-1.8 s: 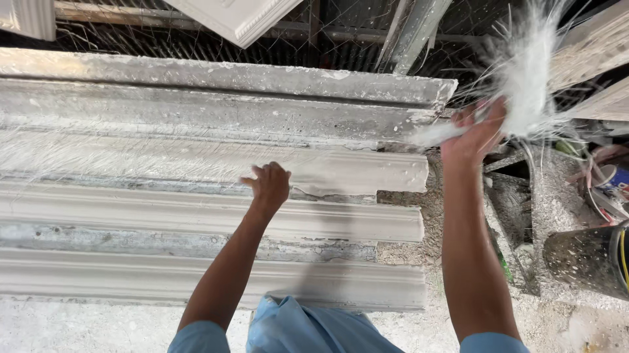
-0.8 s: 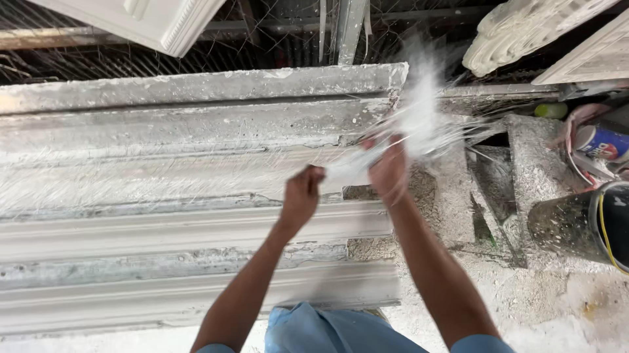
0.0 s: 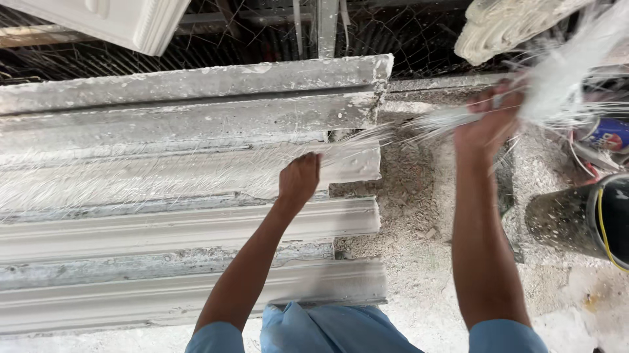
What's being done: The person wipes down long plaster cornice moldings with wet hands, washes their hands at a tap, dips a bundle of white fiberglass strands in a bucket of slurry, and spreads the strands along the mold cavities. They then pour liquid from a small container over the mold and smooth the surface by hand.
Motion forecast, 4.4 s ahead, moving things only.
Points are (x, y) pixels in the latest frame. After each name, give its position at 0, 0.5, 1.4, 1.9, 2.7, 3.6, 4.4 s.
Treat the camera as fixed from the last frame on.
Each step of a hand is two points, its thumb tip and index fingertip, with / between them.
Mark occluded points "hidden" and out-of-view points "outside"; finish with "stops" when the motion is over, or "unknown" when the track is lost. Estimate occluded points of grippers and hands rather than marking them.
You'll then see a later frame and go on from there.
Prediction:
bundle of white fiberglass strands: (526, 96) (505, 126) (459, 152) (579, 148) (558, 135) (526, 130) (457, 74)
left hand: (315, 161)/(307, 164) (359, 164)/(359, 170) (371, 160)/(368, 150) (341, 171)/(337, 171) (353, 165)/(350, 165) (352, 142)/(347, 136) (237, 157)/(239, 160)
right hand: (517, 91)/(500, 86) (501, 117)/(484, 110) (459, 139)/(446, 130) (579, 137)/(569, 118) (559, 123)/(552, 107) (514, 127)/(498, 114) (440, 73)/(434, 66)

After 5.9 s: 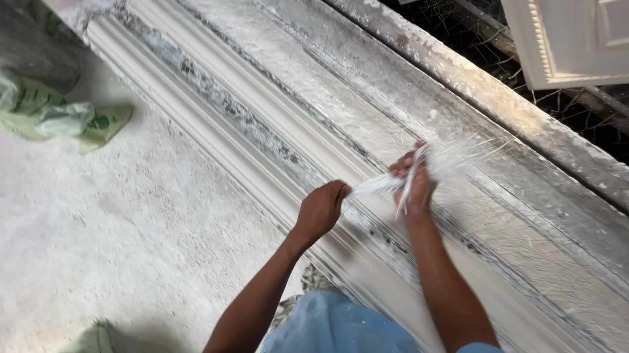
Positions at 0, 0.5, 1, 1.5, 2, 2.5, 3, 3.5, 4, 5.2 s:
bundle of white fiberglass strands: (418, 169) (545, 124) (369, 102) (417, 75) (352, 58) (246, 15) (287, 10) outside outside (216, 20)
left hand: (345, 188)/(345, 190) (297, 55)/(293, 56) (283, 55)/(286, 44) (268, 30)/(269, 32) (237, 2)/(233, 6) (211, 20)/(222, 25) outside outside outside/(205, 9) (157, 1)/outside
right hand: (425, 151)/(417, 146) (596, 113)/(586, 100) (380, 91)/(376, 79) (428, 57)/(434, 50) (357, 37)/(356, 31) (250, 4)/(255, 3) outside outside outside (223, 4)/(231, 5)

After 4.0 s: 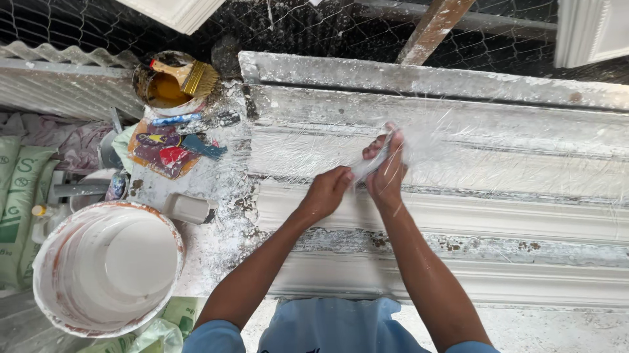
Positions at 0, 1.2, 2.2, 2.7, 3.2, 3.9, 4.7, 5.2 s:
bundle of white fiberglass strands: (393, 149) (428, 189) (198, 332) outside outside hidden hidden hidden
left hand: (346, 171)/(347, 173) (324, 206)/(321, 185) outside outside outside outside outside (256, 262)/(261, 252)
right hand: (408, 134)/(394, 124) (444, 174)/(430, 165) (183, 339)/(177, 338) outside outside outside outside (306, 229)/(305, 226)

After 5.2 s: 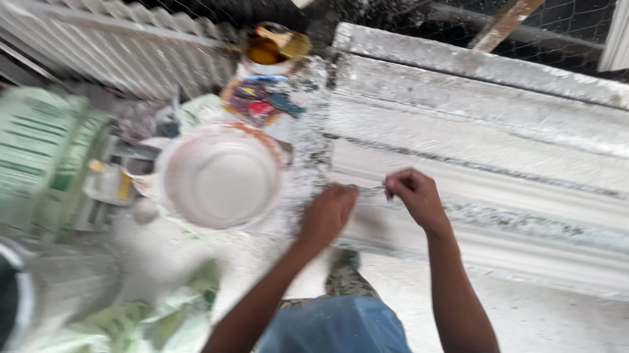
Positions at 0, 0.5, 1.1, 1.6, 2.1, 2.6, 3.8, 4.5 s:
small plaster-coated scoop with black handle: (282, 151) (282, 151) (278, 149) (309, 111) (219, 169) (230, 188) (269, 124) (348, 103)
left hand: (351, 200)/(355, 193) (379, 129)/(374, 105) (277, 157)/(270, 169) (282, 131)/(280, 130) (219, 175)/(198, 164) (227, 203)/(217, 188) (238, 148)/(232, 136) (315, 115)/(311, 109)
right hand: (391, 181)/(389, 180) (470, 143)/(473, 136) (386, 173)/(380, 168) (387, 186)/(379, 183) (354, 197)/(348, 197) (343, 202)/(336, 202) (398, 191)/(389, 189) (459, 199)/(453, 195)

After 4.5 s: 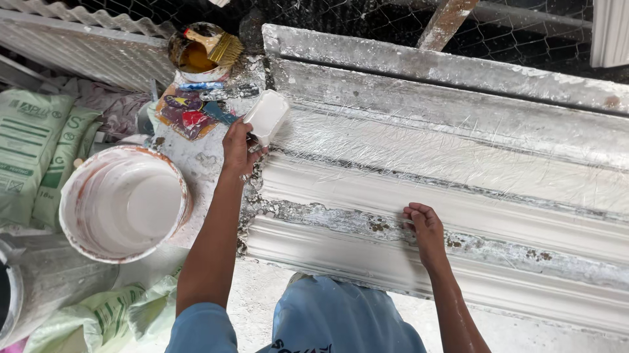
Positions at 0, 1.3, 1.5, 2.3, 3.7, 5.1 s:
small plaster-coated scoop with black handle: (265, 118) (283, 117) (306, 120) (486, 150) outside outside
left hand: (247, 125)/(249, 116) (269, 117)/(271, 107) (290, 118)/(291, 108) (459, 141)/(458, 131) outside outside
right hand: (414, 213)/(409, 207) (402, 224)/(410, 210) (406, 227)/(411, 215) (546, 290)/(548, 278) outside outside

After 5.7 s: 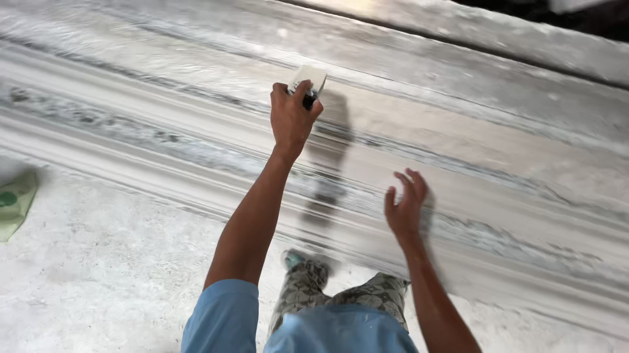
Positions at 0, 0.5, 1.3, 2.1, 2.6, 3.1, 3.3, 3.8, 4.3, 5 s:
small plaster-coated scoop with black handle: (308, 84) (136, 37) outside outside outside outside outside outside outside outside
left hand: (318, 101)/(309, 80) (154, 61)/(134, 38) outside outside outside outside outside outside outside outside
right hand: (394, 190)/(398, 177) (260, 146)/(261, 135) (72, 84)/(67, 73) (52, 68)/(48, 58) (70, 55)/(70, 43) (8, 57)/(2, 46) outside outside (20, 54)/(18, 49) (84, 87)/(82, 78)

